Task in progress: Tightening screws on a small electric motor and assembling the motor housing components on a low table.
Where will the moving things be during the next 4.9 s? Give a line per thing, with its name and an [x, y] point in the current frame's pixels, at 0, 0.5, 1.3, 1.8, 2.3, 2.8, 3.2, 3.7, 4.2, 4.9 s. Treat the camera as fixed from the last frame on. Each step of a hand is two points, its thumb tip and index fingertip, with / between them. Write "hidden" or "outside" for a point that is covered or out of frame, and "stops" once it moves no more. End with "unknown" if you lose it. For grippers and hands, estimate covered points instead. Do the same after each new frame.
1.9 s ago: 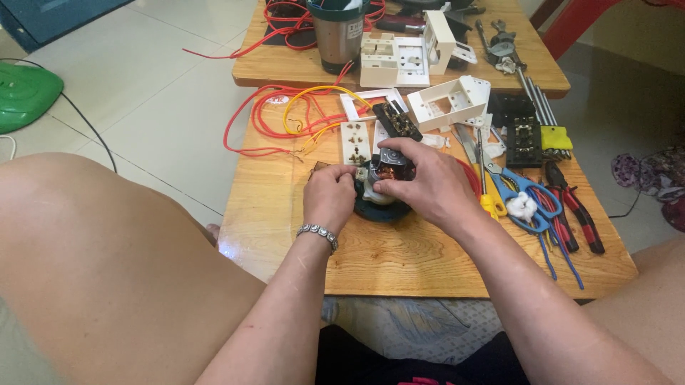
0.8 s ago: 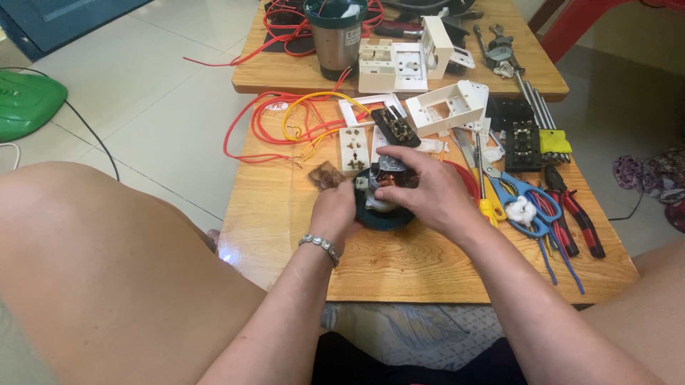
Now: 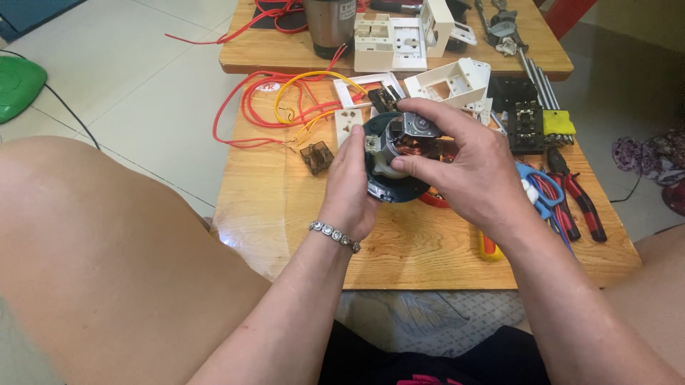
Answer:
electric motor on round teal base: [398, 153] [394, 150] [400, 154] [397, 155] [395, 154] [391, 151] [387, 147] [393, 151] [387, 142] [381, 143]
left hand: [353, 129]/[381, 125] [345, 127]/[370, 125] [345, 118]/[384, 124] [374, 129]/[383, 125] [335, 119]/[388, 124] [353, 130]/[378, 126] [352, 119]/[361, 117] [360, 118]/[376, 120] [350, 115]/[358, 121] [348, 120]/[344, 123]
right hand: [399, 170]/[400, 103] [391, 172]/[394, 109] [402, 175]/[401, 111] [399, 177]/[400, 111] [398, 177]/[400, 109] [402, 175]/[434, 81] [419, 161]/[429, 138] [422, 163]/[422, 122] [415, 151]/[428, 138] [419, 143]/[419, 141]

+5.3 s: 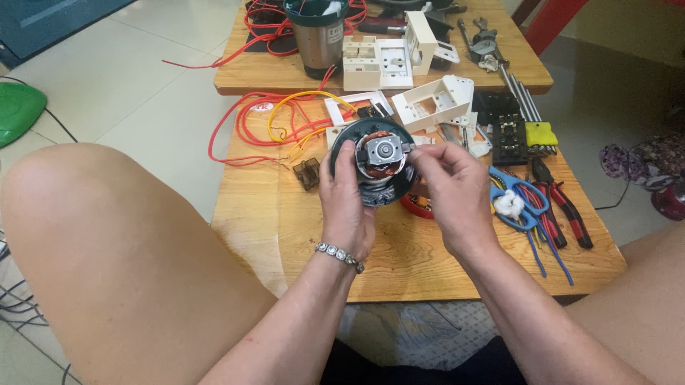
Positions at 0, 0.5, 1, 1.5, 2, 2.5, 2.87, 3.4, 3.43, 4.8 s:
electric motor on round teal base: [376, 160] [382, 157] [382, 158] [382, 160] [382, 156] [385, 155] [388, 157] [388, 162] [386, 160] [391, 172]
left hand: [348, 138]/[341, 138] [350, 134]/[350, 133] [351, 134]/[352, 134] [353, 132]/[354, 135] [351, 130]/[354, 134] [354, 127]/[359, 130] [360, 132]/[358, 132] [360, 136]/[359, 137] [358, 135]/[357, 137] [363, 144]/[364, 147]
right hand: [414, 157]/[409, 158] [426, 146]/[428, 129] [414, 163]/[416, 134] [407, 161]/[415, 132] [416, 158]/[421, 134] [417, 158]/[423, 134] [417, 158]/[425, 129] [417, 153]/[420, 137] [422, 150]/[421, 136] [420, 160]/[422, 149]

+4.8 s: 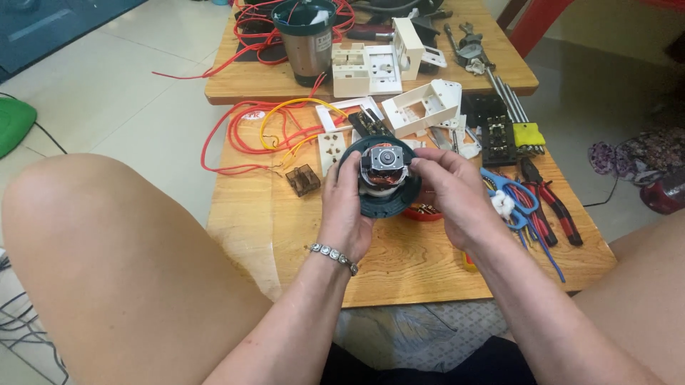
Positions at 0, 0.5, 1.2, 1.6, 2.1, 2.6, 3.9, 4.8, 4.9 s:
left hand: [354, 148]/[355, 151] [348, 148]/[351, 155] [354, 147]/[353, 151] [333, 142]/[363, 148] [359, 157]/[362, 159] [359, 162]/[359, 162] [353, 161]/[358, 166] stops
right hand: [410, 163]/[412, 152] [411, 156]/[409, 152] [406, 166]/[408, 154] [409, 166]/[411, 159] [410, 166]/[412, 161] [409, 168]/[411, 161] [406, 165]/[399, 172] stops

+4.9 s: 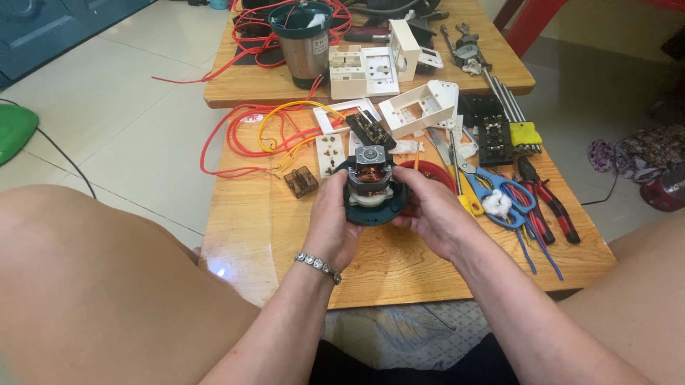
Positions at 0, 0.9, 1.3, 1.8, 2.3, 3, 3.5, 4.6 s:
electric motor on round teal base: [371, 185] [372, 186] [374, 186] [347, 183] [353, 186] [352, 189] [346, 190] [361, 196]
small orange screwdriver: [416, 161] [416, 161] [416, 161] [416, 161] [412, 177] [452, 159] [436, 163] [416, 167]
left hand: [344, 170]/[354, 171] [345, 168]/[349, 173] [345, 170]/[353, 172] [318, 171]/[331, 169] [314, 174]/[333, 179] [312, 184]/[325, 183] [308, 189]/[320, 190] [324, 191]/[332, 190]
right hand: [392, 167]/[390, 180] [398, 166]/[392, 180] [398, 164]/[393, 177] [446, 171]/[452, 173] [406, 198]/[415, 202] [456, 181]/[466, 183] [441, 186]/[452, 183] [386, 224]/[395, 172]

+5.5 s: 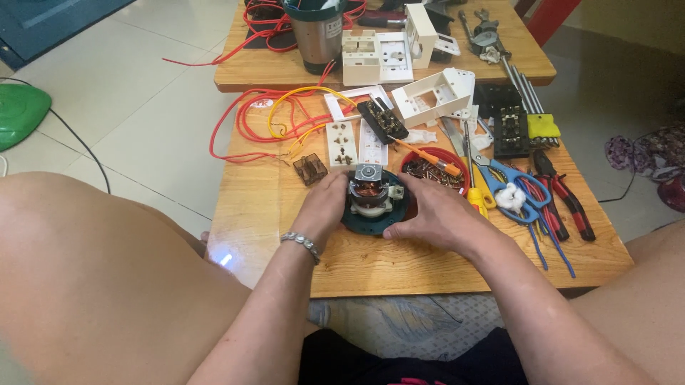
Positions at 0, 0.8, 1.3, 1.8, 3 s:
right hand: [389, 239]/[402, 177] [466, 186]/[458, 181] [454, 191]/[436, 188] [444, 191]/[438, 187] [423, 179]/[421, 173]

